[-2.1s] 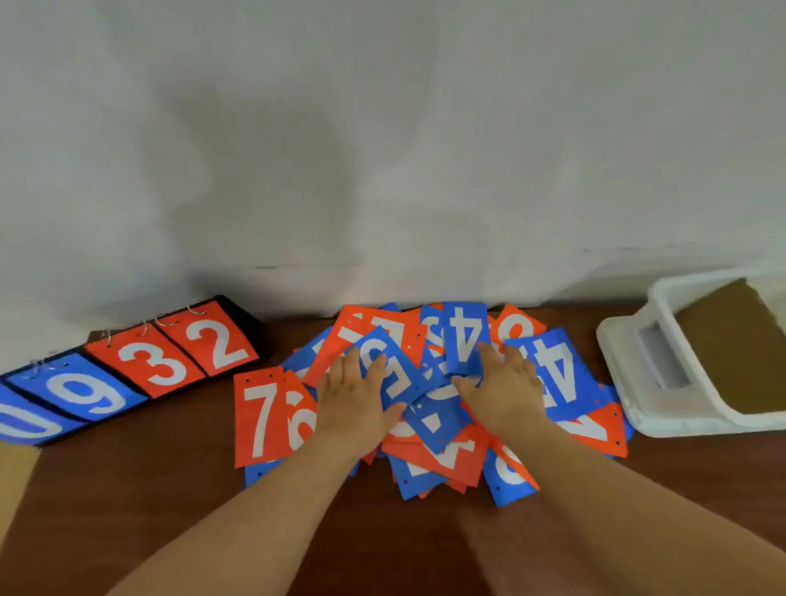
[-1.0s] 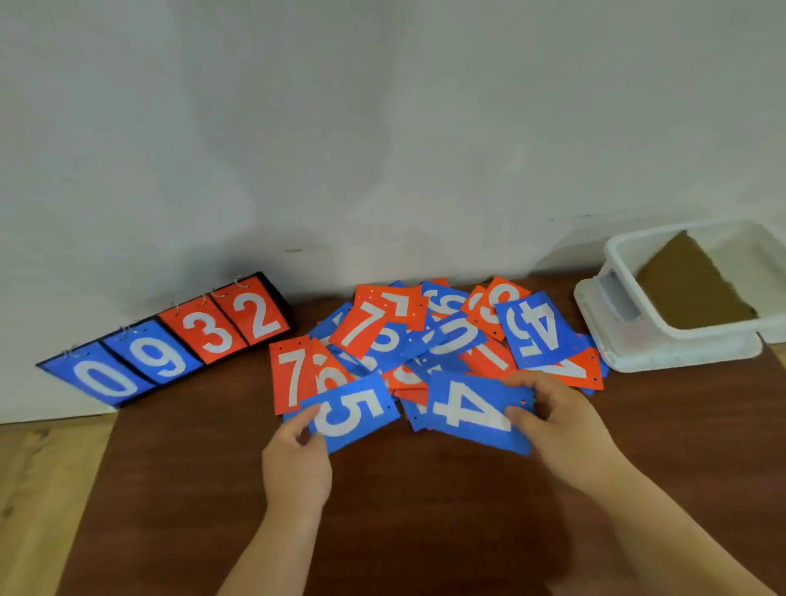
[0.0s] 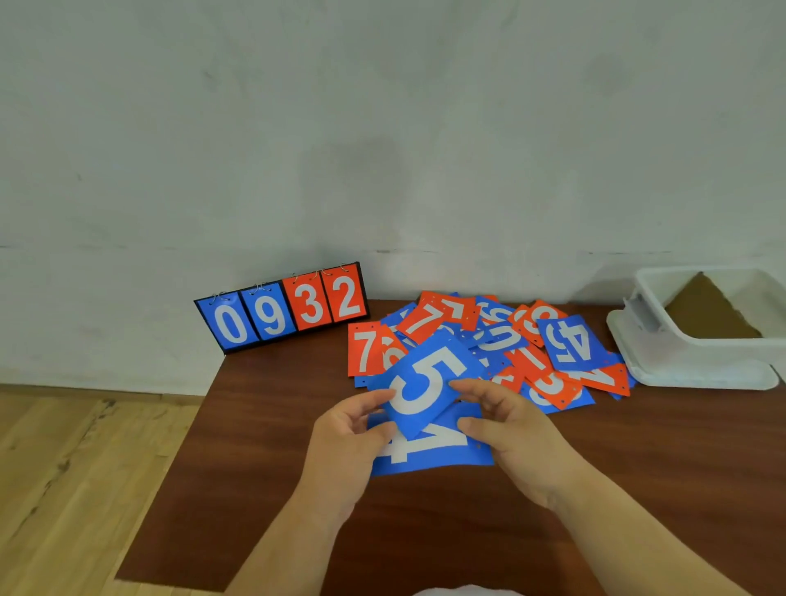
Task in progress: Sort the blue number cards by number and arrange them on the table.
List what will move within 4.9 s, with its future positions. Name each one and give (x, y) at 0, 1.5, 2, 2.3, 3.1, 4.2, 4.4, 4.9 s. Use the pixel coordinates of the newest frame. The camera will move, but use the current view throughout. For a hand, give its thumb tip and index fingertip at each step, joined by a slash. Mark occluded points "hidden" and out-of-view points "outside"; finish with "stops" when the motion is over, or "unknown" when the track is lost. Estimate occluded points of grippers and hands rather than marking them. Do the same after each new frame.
blue number 5 card: (426, 382) (473, 525) (529, 562) (539, 564) (534, 559) stops
blue number 4 card: (427, 442) (355, 499) (445, 546) (482, 548) stops
blue number 4 card: (484, 356) (484, 356) (484, 356) (484, 356) (484, 356) (480, 369) (480, 372) (472, 395)
blue number 4 card: (577, 342) (577, 342) (577, 342) (577, 342) (577, 342) (562, 348) (547, 368) (540, 396)
left hand: (396, 423)/(397, 391) (348, 526)/(358, 482) (450, 583)/(468, 533) (489, 585)/(501, 530) (477, 474)/(470, 428) (500, 393)/(492, 367) (497, 404)/(491, 379) (484, 436)/(471, 412)
right hand: (459, 423)/(448, 389) (454, 528)/(464, 489) (516, 568)/(518, 528) (532, 566)/(527, 517) (536, 464)/(543, 428) (560, 367)/(565, 353) (552, 384)/(548, 371) (558, 414)/(553, 402)

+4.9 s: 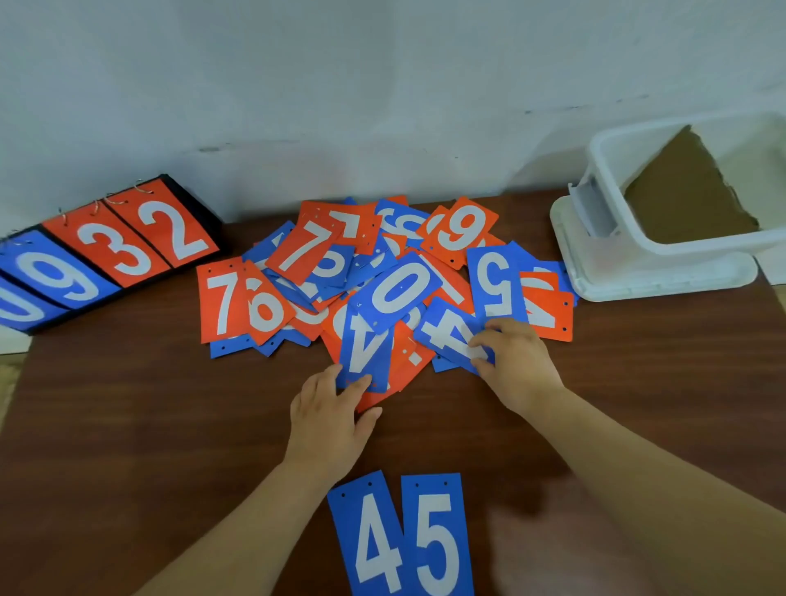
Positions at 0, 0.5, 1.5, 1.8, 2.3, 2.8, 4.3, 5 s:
blue number 5 card: (437, 538) (437, 538) (437, 538) (437, 538) (437, 538) hidden (437, 539) (464, 539)
blue number 4 card: (366, 348) (359, 344) (101, 477) outside outside outside (367, 544) (368, 537)
blue number 4 card: (454, 335) (476, 355) (213, 551) (122, 553) outside outside (334, 527) hidden
left hand: (377, 405)/(365, 370) (370, 377)/(348, 353) (76, 527)/(70, 501) outside outside outside (344, 579)/(356, 535) (386, 568)/(351, 491)
right hand: (476, 357)/(472, 339) (494, 363)/(487, 344) (259, 509)/(243, 499) (182, 499)/(126, 502) outside outside (427, 570)/(431, 509) (453, 565)/(457, 497)

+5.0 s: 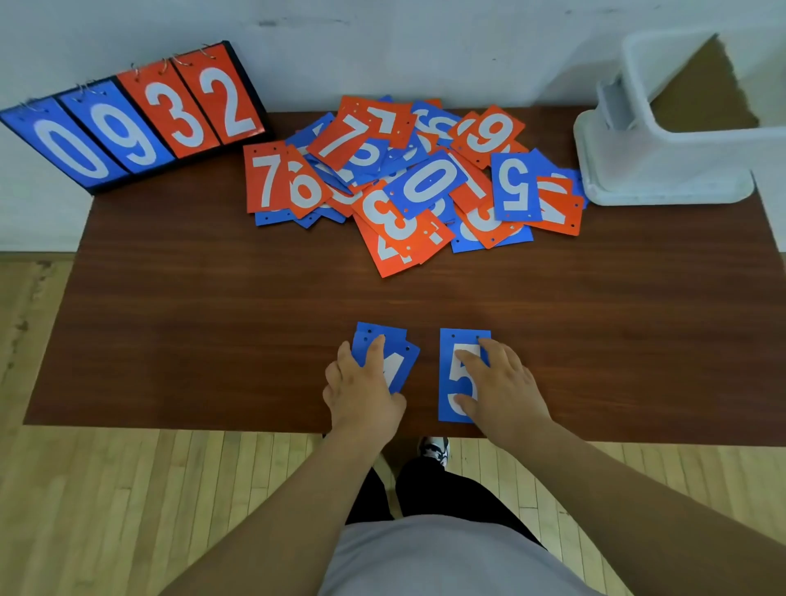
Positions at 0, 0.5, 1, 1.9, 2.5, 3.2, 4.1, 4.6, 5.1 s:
blue number 4 card: (386, 372) (379, 380) (382, 392) (391, 399) stops
red number 4 card: (388, 245) (388, 245) (388, 245) (352, 245) (272, 264) (263, 269) (267, 276) (329, 340) (247, 300)
red number 3 card: (391, 217) (391, 217) (391, 217) (380, 220) (386, 248) (396, 211) (355, 308) (387, 333) (229, 289)
red number 4 card: hidden hidden hidden hidden (410, 285) (417, 234) (407, 218) stops
left hand: (399, 393)/(375, 334) (401, 367)/(377, 321) (396, 356)/(364, 323) (337, 282)/(348, 244) (295, 297)/(291, 261) (276, 282)/(265, 258) (256, 266)/(262, 241) (315, 336)/(323, 304) (227, 293)/(217, 269)
right hand: (455, 392)/(462, 347) (447, 390)/(450, 333) (442, 369)/(448, 321) (414, 247)/(424, 233) (419, 263)/(429, 239) (429, 216)/(430, 199) (394, 279)/(387, 263) (391, 286)/(376, 273) (254, 300)/(292, 238)

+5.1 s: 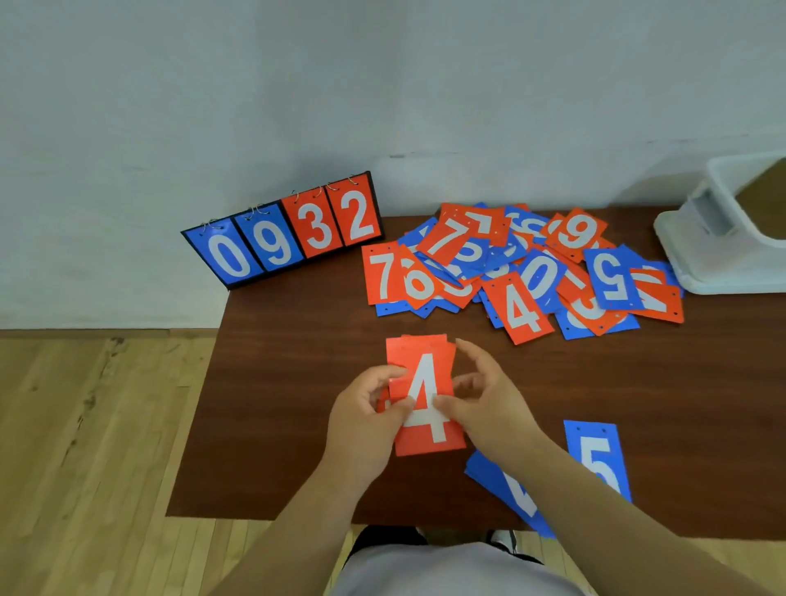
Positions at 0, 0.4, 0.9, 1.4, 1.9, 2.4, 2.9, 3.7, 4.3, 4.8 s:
blue number 5 card: (598, 465) (598, 465) (598, 465) (598, 465) (602, 476) (614, 477) (606, 476) stops
blue number 4 card: (515, 494) (515, 494) (515, 494) (525, 487) (525, 488) (531, 488) (533, 484) stops
red number 4 card: (425, 396) (488, 380) (519, 384) (529, 388) (529, 385) (525, 385) (521, 377) (520, 390) stops
red number 3 card: (399, 383) (378, 385) (366, 376) stops
red number 4 card: (517, 308) (517, 308) (517, 308) (517, 308) (517, 308) (517, 308) (517, 308) (511, 302) (513, 299) (527, 358)
red number 7 card: (382, 273) (382, 273) (382, 273) (382, 273) (382, 273) (382, 273) (382, 273) (383, 270) (378, 264) (403, 348)
left hand: (411, 390)/(403, 368) (364, 388)/(371, 369) (410, 413)/(399, 381) (516, 493)/(515, 450) (557, 554)/(543, 461) (538, 547)/(552, 471) (543, 551)/(540, 461) (408, 297)/(378, 275) (387, 281)/(376, 263) (395, 355)/(394, 334)
right hand: (432, 395)/(456, 337) (505, 380)/(508, 360) (532, 388)/(538, 369) (536, 396)/(544, 372) (564, 454)/(571, 402) (564, 427)/(552, 386) (544, 420)/(530, 385) (507, 318)/(528, 301) (519, 304)/(521, 293) (549, 365)/(544, 349)

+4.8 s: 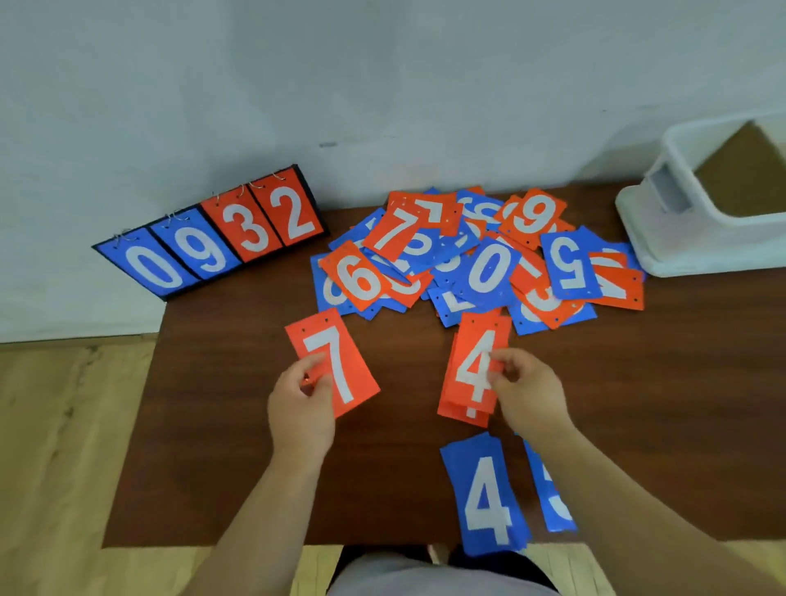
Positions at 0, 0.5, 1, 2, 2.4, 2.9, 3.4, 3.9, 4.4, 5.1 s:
red number 4 card: (475, 361) (472, 380) (472, 380) (472, 380) (472, 380) (472, 380) (472, 380) (472, 380) (472, 380) hidden
red number 7 card: (333, 362) (417, 413) (576, 414) (691, 374) (682, 374) stops
blue number 0 card: (488, 270) (488, 270) (488, 270) (488, 270) (489, 270) (490, 269) (529, 300) (476, 409) (368, 460) (354, 449)
red number 4 card: (615, 288) (615, 288) (615, 288) (615, 288) (614, 286) (617, 289) (685, 311) (606, 397) (495, 386) (472, 381)
left hand: (324, 372)/(323, 349) (403, 420)/(404, 403) (553, 422)/(566, 395) (605, 362)/(579, 332) (488, 288)/(452, 266) (499, 284)/(475, 264) (516, 297)/(514, 275) (461, 414)/(449, 385) (354, 459)/(349, 435) (342, 445)/(337, 422)
right hand: (494, 369)/(490, 352) (447, 415)/(444, 405) (610, 442)/(605, 429) (690, 353)/(682, 333) (610, 294)/(638, 285) (622, 295)/(634, 281) (738, 312)/(743, 290) (671, 391)/(660, 365) (525, 364)/(500, 352) (450, 373)/(450, 361)

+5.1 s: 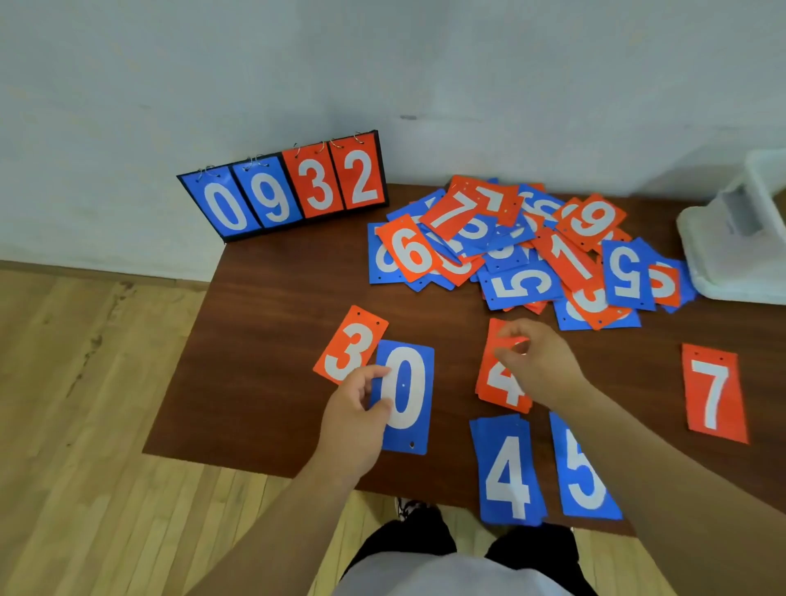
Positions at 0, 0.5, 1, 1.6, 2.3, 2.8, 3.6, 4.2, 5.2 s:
blue number 0 card: (400, 397) (450, 423) (460, 359) (277, 373) (201, 400) (195, 368) stops
blue number 2 card: (384, 254) (384, 254) (384, 254) (384, 254) (384, 254) (384, 254) (382, 251) (372, 248) (240, 309)
red number 6 card: (409, 248) (409, 248) (409, 248) (409, 248) (409, 248) (409, 248) (406, 247) (431, 261) (385, 315)
left hand: (387, 394)/(387, 371) (429, 410)/(450, 394) (435, 395)/(424, 365) (257, 376)/(269, 358) (199, 407)/(212, 385) (286, 326)/(283, 302) (388, 270)/(377, 236) (384, 272)/(362, 242) (239, 320)/(244, 295)
right hand: (496, 348)/(498, 337) (473, 377)/(465, 368) (478, 371)/(484, 353) (352, 384)/(346, 375) (316, 376)/(317, 366) (399, 330)/(397, 319) (408, 261)/(423, 245) (435, 266)/(441, 259) (394, 328)/(397, 308)

